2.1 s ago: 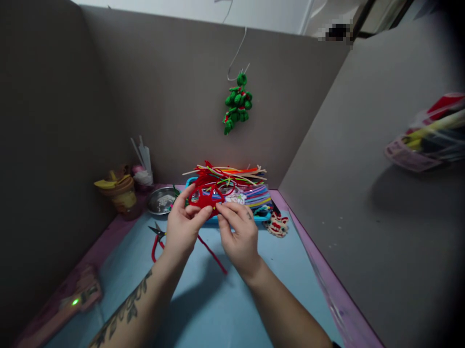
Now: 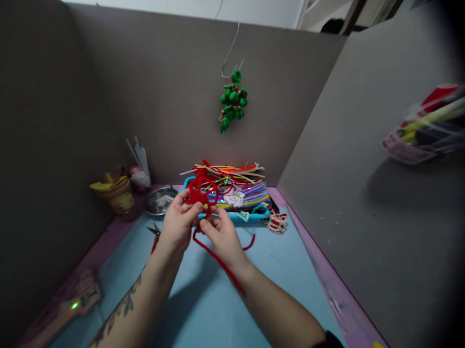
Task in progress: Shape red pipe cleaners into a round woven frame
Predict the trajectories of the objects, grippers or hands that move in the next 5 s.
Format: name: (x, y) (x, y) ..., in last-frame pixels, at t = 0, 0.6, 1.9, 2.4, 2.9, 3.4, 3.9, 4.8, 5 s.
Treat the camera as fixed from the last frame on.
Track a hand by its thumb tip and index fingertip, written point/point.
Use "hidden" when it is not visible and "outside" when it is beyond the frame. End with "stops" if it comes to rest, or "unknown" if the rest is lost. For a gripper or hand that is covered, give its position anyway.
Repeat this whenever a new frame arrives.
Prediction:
red pipe cleaner woven frame: (201, 197) (202, 198) (199, 197) (199, 196) (209, 201) stops
left hand: (207, 203)/(195, 191) (205, 203)/(194, 191) (203, 201)/(192, 198) (203, 201)/(191, 197) (211, 206)/(202, 199) (209, 205)/(201, 196) (208, 205)/(200, 195) (212, 210)/(198, 193) (210, 206)/(197, 192)
right hand: (199, 221)/(204, 210) (206, 222)/(205, 206) (205, 220)/(200, 203) (217, 221)/(204, 206) (217, 209)/(216, 210) (217, 211)/(214, 212) (216, 211)/(213, 214) (219, 209)/(216, 213) (216, 211)/(214, 217)

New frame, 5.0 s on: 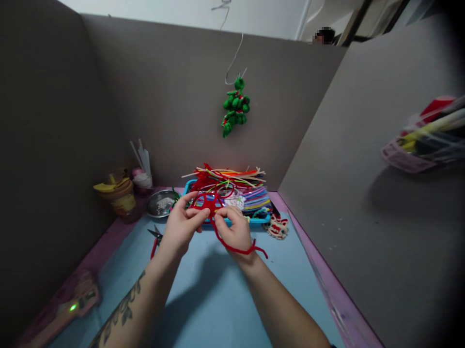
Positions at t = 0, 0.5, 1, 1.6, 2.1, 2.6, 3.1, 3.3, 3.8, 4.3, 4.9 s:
red pipe cleaner woven frame: (209, 206) (209, 207) (215, 205) (210, 208) (207, 206) (209, 209) (212, 215) (212, 216) (211, 225) (218, 208) (215, 205)
left hand: (212, 210)/(199, 195) (215, 213)/(202, 198) (215, 212)/(199, 191) (212, 210)/(200, 195) (208, 206)/(197, 197) (211, 210)/(200, 199) (213, 215)/(204, 201) (215, 217)/(206, 202) (214, 225)/(210, 206) (217, 217)/(207, 201) (214, 212)/(202, 198)
right hand: (218, 215)/(216, 221) (217, 214)/(216, 221) (223, 210)/(221, 216) (218, 214)/(215, 217) (208, 222)/(208, 219) (219, 214)/(218, 216) (222, 212)/(223, 212) (223, 211)/(225, 213) (218, 220)/(221, 219) (228, 208)/(232, 209) (224, 215)/(227, 217)

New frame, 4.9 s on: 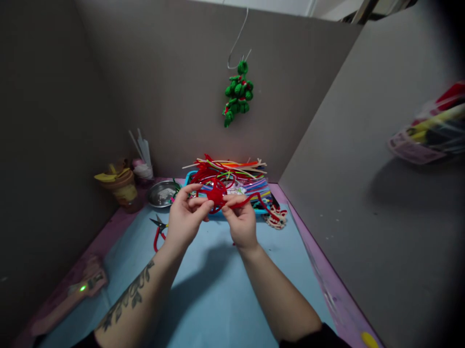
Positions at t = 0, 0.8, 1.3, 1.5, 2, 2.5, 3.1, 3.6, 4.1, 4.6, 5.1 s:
red pipe cleaner woven frame: (215, 195) (218, 197) (217, 197) (220, 197) (216, 198) (215, 198) (202, 193) (205, 196) (207, 196) (212, 199) (208, 194)
left hand: (214, 202)/(202, 189) (220, 206)/(207, 187) (217, 205)/(202, 184) (218, 205)/(202, 184) (217, 205)/(214, 209) (216, 201)/(211, 209) (202, 193)/(197, 203) (204, 194)/(193, 205) (206, 195)/(199, 205) (212, 198)/(206, 207) (207, 194)/(205, 198)
right hand: (223, 205)/(227, 207) (223, 202)/(229, 203) (221, 204)/(228, 205) (225, 201)/(231, 202) (223, 203)/(228, 203) (223, 202)/(225, 200) (265, 183)/(259, 185) (256, 193)/(248, 186) (230, 202)/(222, 203) (224, 205)/(217, 206) (224, 208)/(214, 203)

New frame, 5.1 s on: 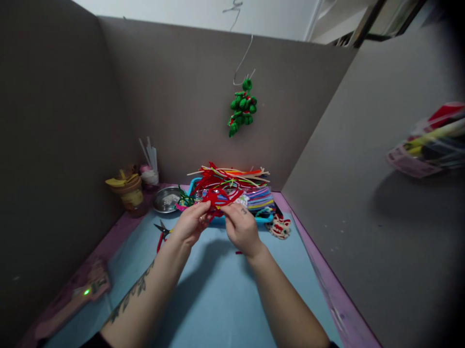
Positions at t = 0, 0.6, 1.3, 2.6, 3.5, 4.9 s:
red pipe cleaner woven frame: (214, 201) (215, 200) (221, 194) (206, 199) (218, 211) (219, 206)
left hand: (212, 201)/(210, 205) (213, 202)/(211, 206) (217, 204)/(212, 207) (209, 198)/(197, 186) (221, 212)/(210, 189) (227, 216)/(210, 188)
right hand: (228, 215)/(219, 209) (222, 220)/(212, 216) (235, 207)/(234, 207) (236, 212)/(232, 210) (229, 211)/(224, 213) (228, 211)/(225, 214)

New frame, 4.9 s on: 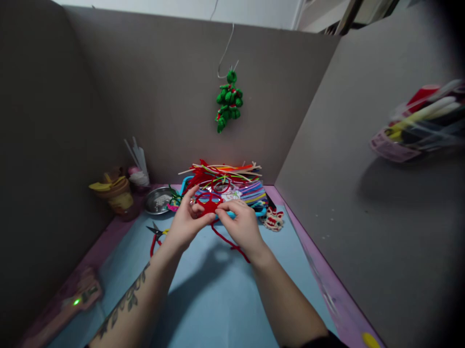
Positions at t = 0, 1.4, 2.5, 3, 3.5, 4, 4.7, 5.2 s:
red pipe cleaner woven frame: (209, 204) (199, 198) (202, 199) (204, 201) (200, 204) (200, 208) (206, 203) (203, 207)
left hand: (217, 214)/(200, 187) (205, 203)/(189, 183) (208, 205)/(195, 190) (200, 198)/(192, 185) (205, 207)/(191, 187) (204, 213)/(197, 188) (186, 194)/(181, 185) (190, 199)/(191, 189)
right hand: (218, 209)/(215, 212) (209, 213)/(208, 212) (211, 213)/(205, 207) (209, 211)/(213, 207) (210, 213)/(220, 209) (214, 210)/(214, 206) (220, 207)/(215, 209) (216, 212)/(212, 214)

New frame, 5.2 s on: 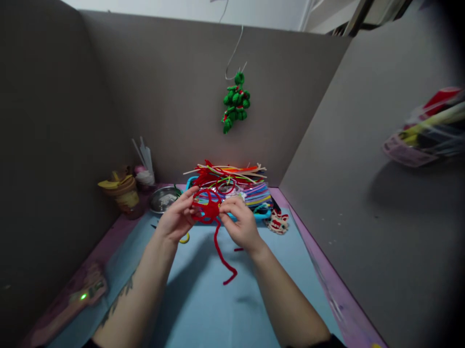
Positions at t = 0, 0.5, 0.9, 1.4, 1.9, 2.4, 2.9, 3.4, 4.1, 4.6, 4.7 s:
red pipe cleaner woven frame: (209, 207) (215, 198) (206, 200) (186, 193) (205, 200) (210, 205) (205, 197) (202, 197) (208, 200) (213, 199) (213, 199)
left hand: (196, 198)/(197, 189) (207, 201)/(193, 183) (207, 200)/(190, 183) (189, 191)/(171, 181) (204, 199)/(195, 185) (209, 203)/(200, 186) (199, 195)/(190, 185) (198, 194)/(188, 183) (207, 199)/(196, 186) (213, 203)/(202, 186) (214, 204)/(203, 186)
right hand: (222, 212)/(218, 214) (228, 206)/(222, 207) (223, 207)/(219, 203) (216, 228)/(213, 232) (231, 209)/(226, 202) (220, 210)/(217, 210) (213, 213)/(216, 214) (215, 245)/(217, 249) (221, 211)/(222, 195) (225, 208)/(224, 200) (226, 207)/(226, 203)

